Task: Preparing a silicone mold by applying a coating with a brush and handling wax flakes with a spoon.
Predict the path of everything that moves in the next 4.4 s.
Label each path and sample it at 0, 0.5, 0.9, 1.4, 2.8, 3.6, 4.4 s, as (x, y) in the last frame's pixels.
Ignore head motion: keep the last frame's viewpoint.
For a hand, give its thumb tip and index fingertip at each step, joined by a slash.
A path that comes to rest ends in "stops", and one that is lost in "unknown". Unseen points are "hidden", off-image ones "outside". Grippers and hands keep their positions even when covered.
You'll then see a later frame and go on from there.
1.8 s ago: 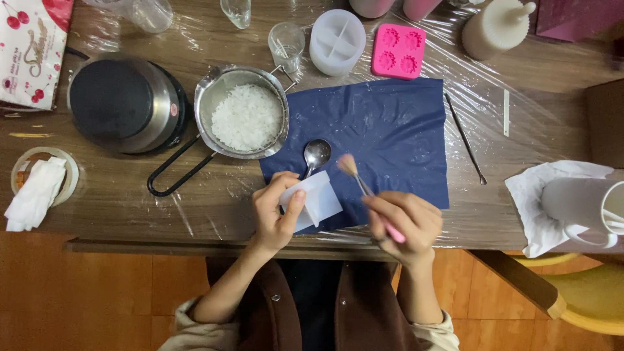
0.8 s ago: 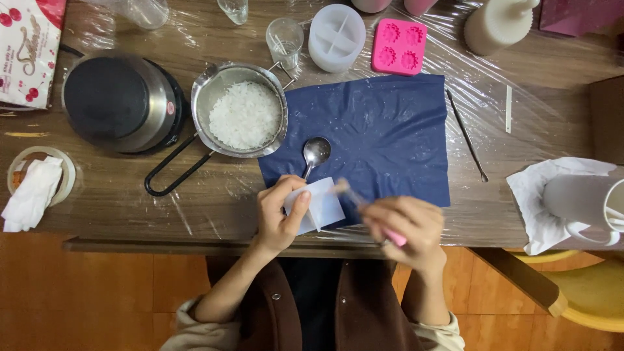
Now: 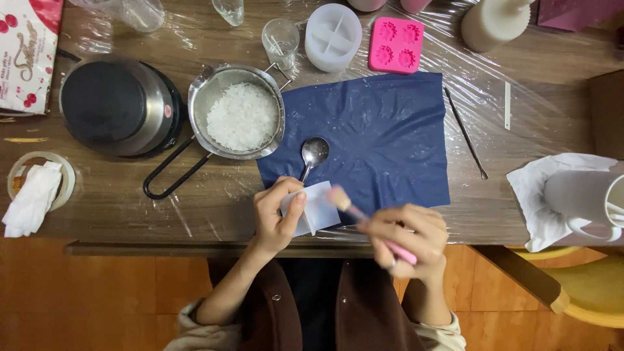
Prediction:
translucent silicone mold with cross-shaped fins: (312, 208) (317, 210) (316, 209) (314, 207) (322, 184) (327, 182) (329, 187)
pink-handled brush: (371, 226) (353, 238) (353, 244) (345, 246) (367, 236) (371, 249) (391, 201)
left hand: (301, 192)/(304, 205) (297, 191)/(305, 205) (289, 191)/(301, 200) (284, 205)/(296, 206) (302, 202)/(306, 202) (307, 202)/(309, 204) (326, 217)/(318, 219)
right hand: (370, 239)/(359, 232) (356, 248)/(345, 244) (353, 251)/(340, 248) (348, 257)/(337, 249) (359, 245)/(353, 233) (370, 256)/(359, 246) (389, 210)/(379, 198)

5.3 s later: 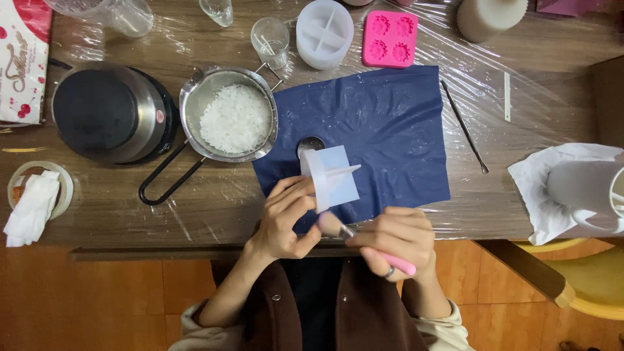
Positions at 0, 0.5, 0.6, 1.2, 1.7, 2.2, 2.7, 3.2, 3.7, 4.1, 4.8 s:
translucent silicone mold with cross-shaped fins: (329, 177) (327, 178) (327, 178) (327, 178) (330, 183) (327, 182) (327, 183) (329, 183) (333, 192) (323, 189) (324, 190)
pink-handled brush: (367, 245) (360, 247) (363, 244) (392, 213) (384, 246) (375, 247) (360, 250) (360, 254) (381, 218) (361, 226) (374, 208)
left hand: (326, 221)/(317, 213) (323, 220)/(311, 215) (322, 220)/(309, 217) (324, 217)/(313, 216) (328, 220)/(321, 217) (325, 218)/(319, 218) (327, 221)/(324, 211) (329, 220)/(317, 215) (331, 220)/(321, 223) (320, 235)/(309, 211) (327, 218)/(318, 213)
right hand: (364, 250)/(353, 246) (356, 255)/(345, 251) (362, 252)/(347, 246) (387, 214)/(377, 210) (382, 243)/(374, 241) (375, 249)/(366, 240) (359, 265)/(350, 247) (354, 253)/(341, 243) (380, 224)/(366, 216) (361, 234)/(344, 222) (373, 221)/(366, 215)

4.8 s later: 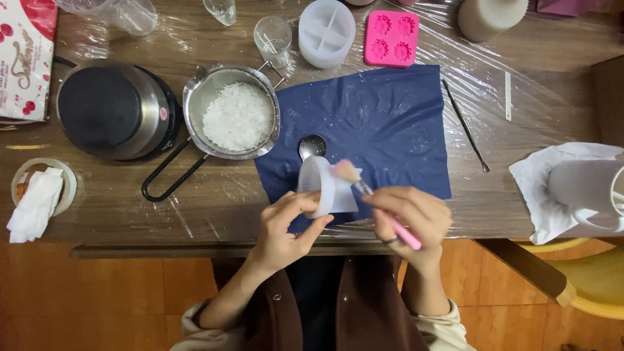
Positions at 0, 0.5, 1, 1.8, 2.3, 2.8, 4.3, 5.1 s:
pink-handled brush: (376, 205) (383, 229) (362, 241) (374, 221) (384, 215) (385, 237) (385, 219) (393, 224)
left hand: (329, 215)/(320, 209) (326, 219)/(312, 218) (337, 251)/(321, 211) (327, 219)/(317, 215) (322, 216)/(312, 217) (323, 218)/(313, 222) (320, 216)/(310, 221) (323, 222)/(307, 230)
right hand: (375, 217)/(368, 212) (378, 230)/(369, 228) (361, 245)/(352, 241) (367, 218)/(359, 218) (377, 215)/(369, 211) (374, 230)/(367, 227) (377, 235)/(369, 208) (383, 226)/(371, 212)

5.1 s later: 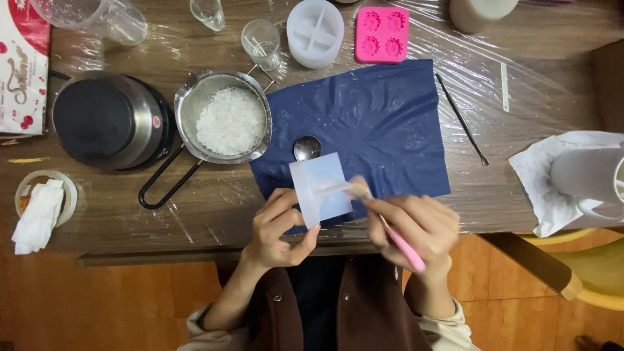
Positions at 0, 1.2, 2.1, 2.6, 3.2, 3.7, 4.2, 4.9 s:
translucent silicone mold with cross-shaped fins: (320, 189) (324, 181) (313, 171) (315, 172) (322, 198) (314, 197) (310, 207) (299, 209)
pink-handled brush: (385, 223) (375, 215) (384, 219) (388, 208) (391, 200) (371, 217) (378, 226) (358, 271)
left hand: (315, 223)/(301, 231) (317, 208)/(304, 186) (310, 201)/(302, 197) (307, 200)/(300, 197) (311, 204)/(294, 217) (291, 202)/(283, 206) (293, 212)/(289, 210) (279, 221)/(283, 196)
right hand: (375, 226)/(363, 212) (356, 207)/(353, 208) (370, 223)/(364, 205) (378, 215)/(364, 197) (370, 198)/(368, 192) (355, 216)/(351, 216) (360, 226)/(354, 222) (349, 265)/(343, 264)

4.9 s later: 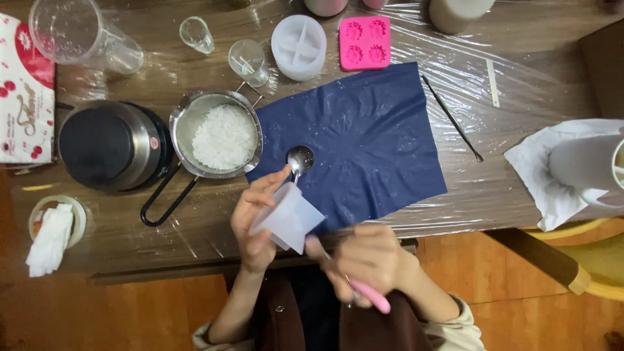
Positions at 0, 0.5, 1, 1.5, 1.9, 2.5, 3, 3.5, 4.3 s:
translucent silicone mold with cross-shaped fins: (289, 217) (254, 227) (251, 226) (281, 220) (285, 206) (306, 206) (325, 211) stops
pink-handled brush: (347, 275) (393, 305) (402, 300) (359, 270) (363, 242) (359, 229) (366, 205) (360, 216) (357, 200)
left hand: (268, 230)/(274, 206) (225, 239)/(240, 211) (221, 237)/(237, 209) (258, 231)/(272, 202) (272, 226)/(272, 197) (333, 226)/(299, 192) (330, 226)/(315, 197) (333, 231)/(312, 181) (325, 234)/(315, 172)
right hand: (337, 270)/(333, 269) (377, 307)/(383, 309) (378, 283)/(399, 304) (337, 259)/(340, 262) (340, 234)/(339, 235) (340, 227)/(339, 220) (346, 204)/(346, 200) (340, 214)/(338, 210) (342, 200)/(345, 201)

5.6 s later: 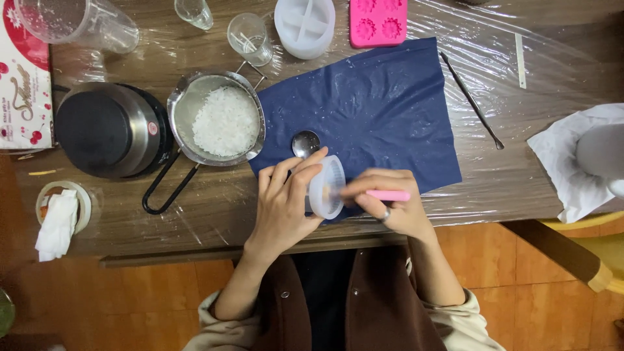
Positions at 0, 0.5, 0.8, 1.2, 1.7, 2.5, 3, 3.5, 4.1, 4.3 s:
translucent silicone mold with cross-shaped fins: (325, 187) (319, 182) (313, 172) (321, 158) (328, 161) (324, 159) (324, 163) (317, 159) (319, 166) (313, 169)
pink-handled brush: (365, 195) (356, 194) (361, 187) (361, 187) (370, 181) (372, 180) (355, 196) (352, 199) (384, 200) (425, 192)
left hand: (320, 200)/(323, 168) (313, 193)/(320, 166) (312, 171)/(333, 158) (329, 156)/(356, 148) (336, 173)/(366, 157) (327, 161)/(350, 153) (327, 167)/(350, 160) (321, 160)/(345, 155) (319, 174)/(342, 167) (311, 180)/(340, 180)
right hand: (355, 194)/(345, 201) (340, 193)/(332, 193) (353, 189)/(353, 187) (354, 187)/(347, 184) (361, 180)/(354, 176) (367, 183)/(355, 180) (349, 194)/(340, 196) (348, 197)/(338, 198) (387, 201)/(366, 202) (426, 191)/(405, 189)

